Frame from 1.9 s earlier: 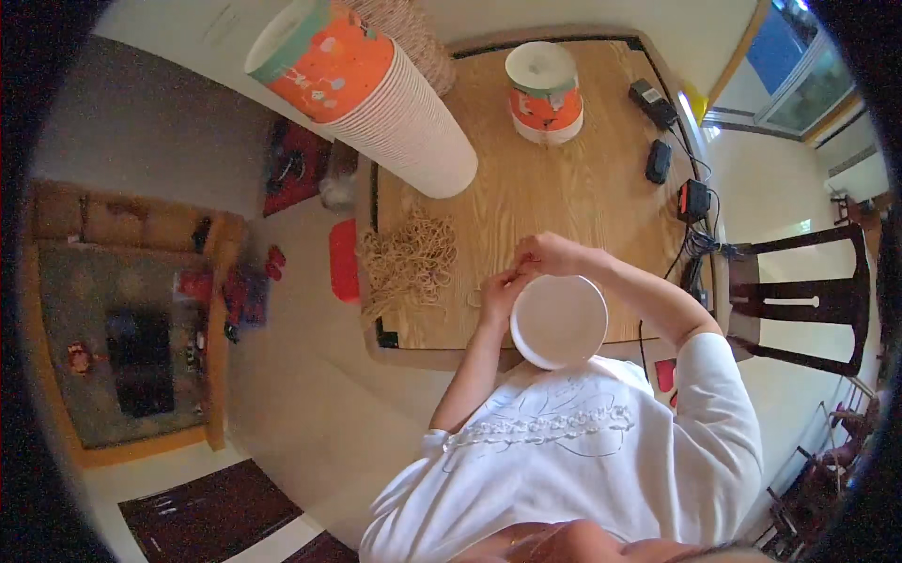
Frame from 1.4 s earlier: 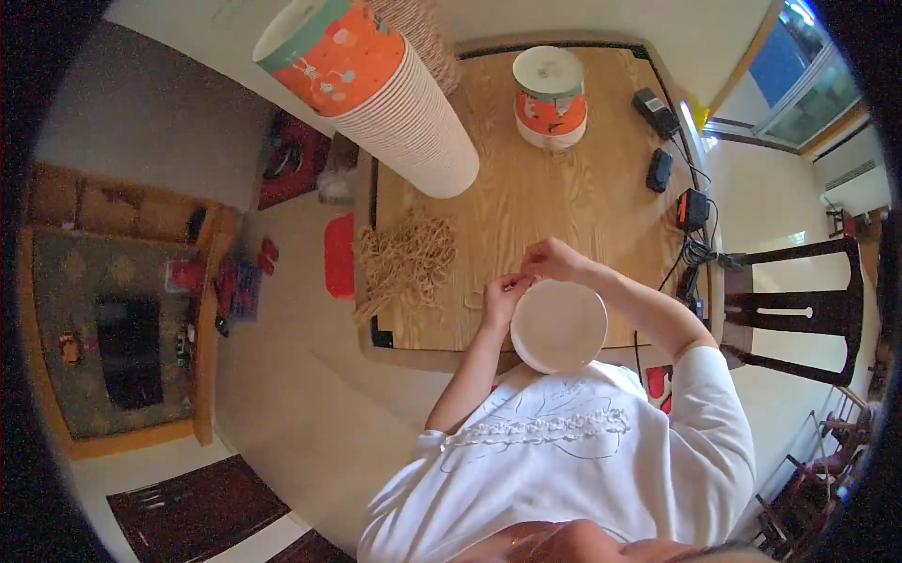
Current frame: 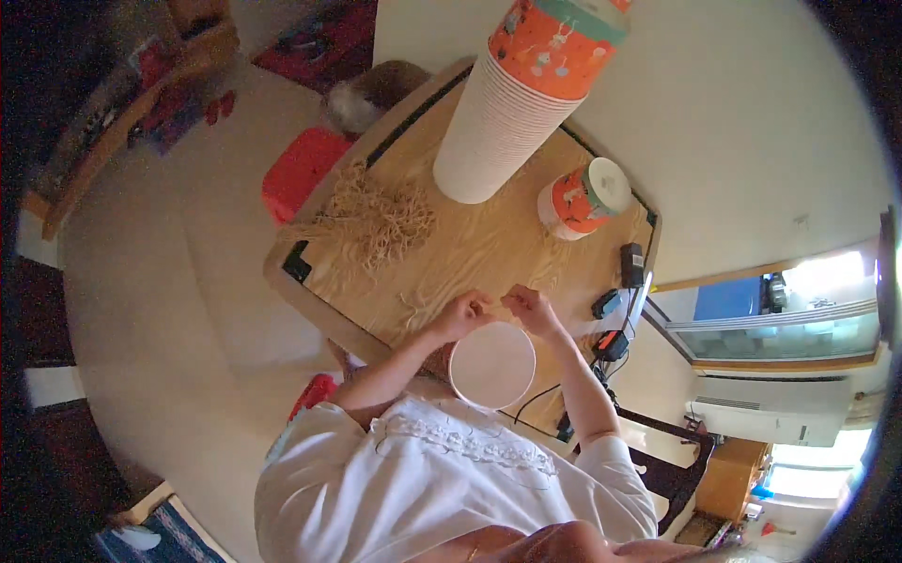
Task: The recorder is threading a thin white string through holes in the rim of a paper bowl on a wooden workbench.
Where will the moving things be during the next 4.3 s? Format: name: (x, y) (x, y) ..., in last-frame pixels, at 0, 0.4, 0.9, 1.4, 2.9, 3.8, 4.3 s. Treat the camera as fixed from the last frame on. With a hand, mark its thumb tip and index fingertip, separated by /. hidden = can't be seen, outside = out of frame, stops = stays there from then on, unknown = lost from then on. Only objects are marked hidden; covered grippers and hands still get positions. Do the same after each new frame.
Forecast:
left hand: (490, 320)/(489, 307) (478, 319)/(487, 313) (494, 324)/(493, 320) (487, 311)/(488, 317) (480, 311)/(479, 306) (476, 308)/(475, 309) (486, 315)/(488, 307)
right hand: (504, 300)/(507, 303) (493, 306)/(494, 308) (500, 312)/(499, 313) (500, 314)/(499, 313) (492, 312)/(492, 313) stops

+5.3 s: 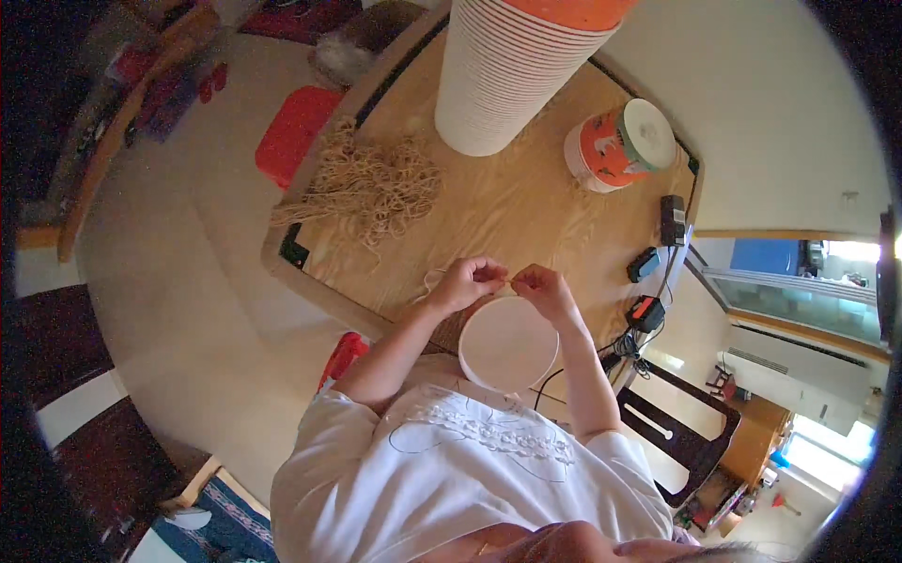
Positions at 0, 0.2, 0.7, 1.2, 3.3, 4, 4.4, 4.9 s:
thin off-white string: (430, 279) (430, 278) (430, 278) (430, 279) (436, 277) (432, 278) (430, 278) (482, 269)
left hand: (503, 284)/(504, 273) (505, 280)/(506, 278) (505, 281)/(504, 279) (508, 280)/(507, 281) (510, 271)/(506, 270) (499, 265)/(495, 266) (493, 269)/(488, 268) (476, 263)/(473, 262)
right hand: (514, 286)/(516, 286) (516, 283)/(517, 284) (519, 284)/(519, 285) (518, 285)/(518, 285) (517, 277)/(517, 273) (520, 298)/(522, 296) (518, 307)/(515, 304) (530, 320)/(523, 309)

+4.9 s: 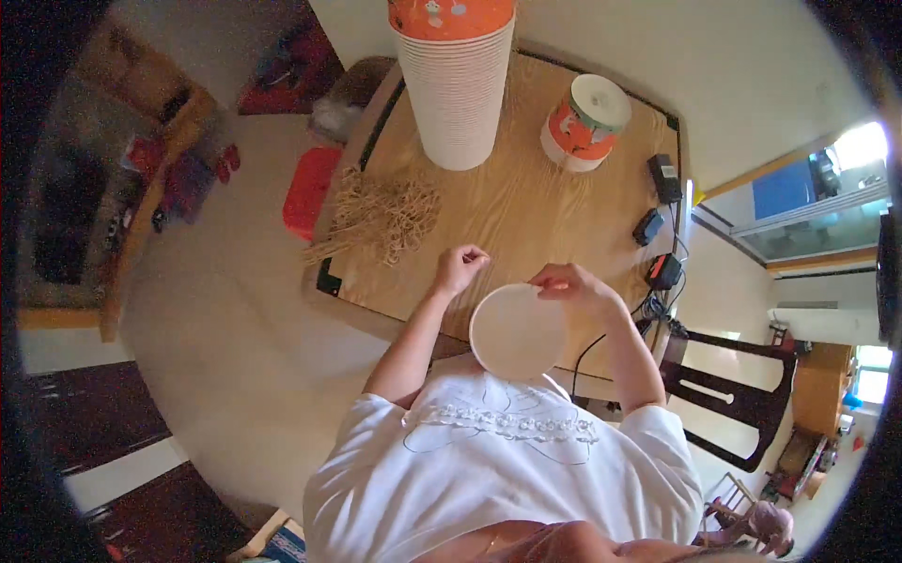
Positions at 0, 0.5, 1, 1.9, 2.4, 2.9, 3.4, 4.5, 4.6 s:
orange paper bowl with white inside: (517, 331) (507, 300) (496, 301) (494, 304) (500, 313) stops
thin off-white string: (493, 265) (460, 258) (481, 294) (459, 316) (495, 332) (492, 339) (506, 334) stops
left hand: (487, 260)/(484, 260) (432, 263)/(439, 259) (430, 304)/(440, 282) (442, 307)/(444, 307) (491, 341)/(490, 341) (478, 343)/(476, 338) (500, 343)/(498, 330) (503, 333)/(503, 330) (504, 334)/(503, 332)
right hand: (542, 295)/(534, 287) (550, 286)/(541, 273) (523, 356)/(514, 349) (535, 289)/(538, 280) (508, 345)/(510, 321) (516, 344)/(514, 339) (525, 340)/(524, 335) (519, 334)/(521, 329) (520, 334)/(522, 329)

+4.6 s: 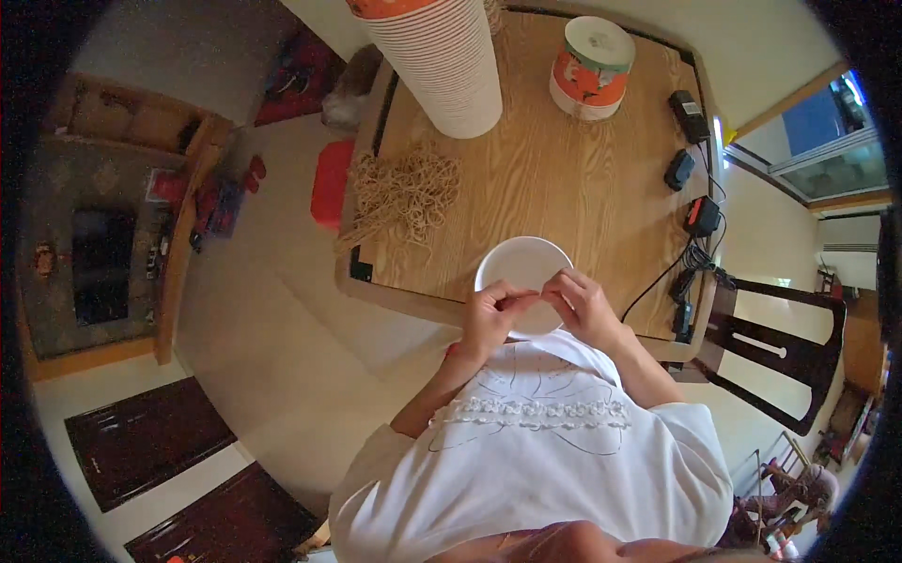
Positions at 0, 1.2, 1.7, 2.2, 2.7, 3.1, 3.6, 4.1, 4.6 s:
orange paper bowl with white inside: (524, 279) (526, 289) (526, 289) (526, 288) (522, 286) (551, 289) (568, 290) (573, 291) (578, 290)
thin off-white string: (538, 294) (553, 258) (557, 256) (558, 255) (554, 257) (552, 236) (557, 235) (556, 238) (558, 244)
left hand: (534, 301)/(533, 298) (547, 262)/(543, 263) (549, 260)/(544, 262) (550, 259)/(545, 260) (549, 259)/(547, 248) (546, 239)/(540, 237) (558, 232)/(557, 236) (553, 240)/(550, 242) (550, 238)/(550, 243)
right hand: (548, 299)/(550, 294) (575, 254)/(569, 247) (571, 256)/(564, 248) (571, 258)/(562, 248) (566, 255)/(565, 252) (563, 229)/(563, 227) (559, 224)/(558, 222) (550, 228)/(561, 230) (544, 221)/(546, 223)

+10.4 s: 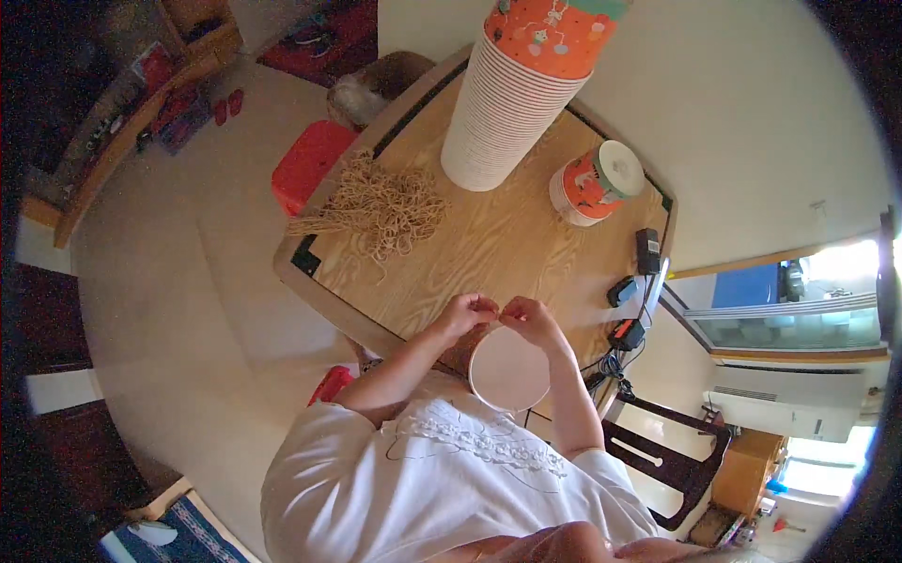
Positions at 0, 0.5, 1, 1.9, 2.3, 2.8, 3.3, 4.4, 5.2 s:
orange paper bowl with white inside: (507, 367) (506, 368) (505, 369) (508, 366) (506, 366) (500, 371) (501, 371) (508, 371) (501, 343)
thin off-white string: (499, 315) (498, 316) (493, 315) (493, 309) (507, 318) (502, 322) (499, 320) (508, 326) (495, 340)
left hand: (495, 315)/(496, 309) (493, 313)/(494, 314) (490, 312)/(493, 320) (487, 309)/(484, 311) (497, 315)/(495, 311) (499, 317)/(498, 318) (497, 308)/(496, 311) (502, 323)/(503, 317) (469, 294)/(466, 282)
right hand: (501, 317)/(506, 316) (500, 317)/(501, 316) (502, 315)/(502, 315) (509, 315)/(509, 315) (519, 314)/(516, 316) (514, 322)/(511, 323) (505, 313)/(506, 321) (513, 323)/(512, 327) (519, 333)/(518, 327)

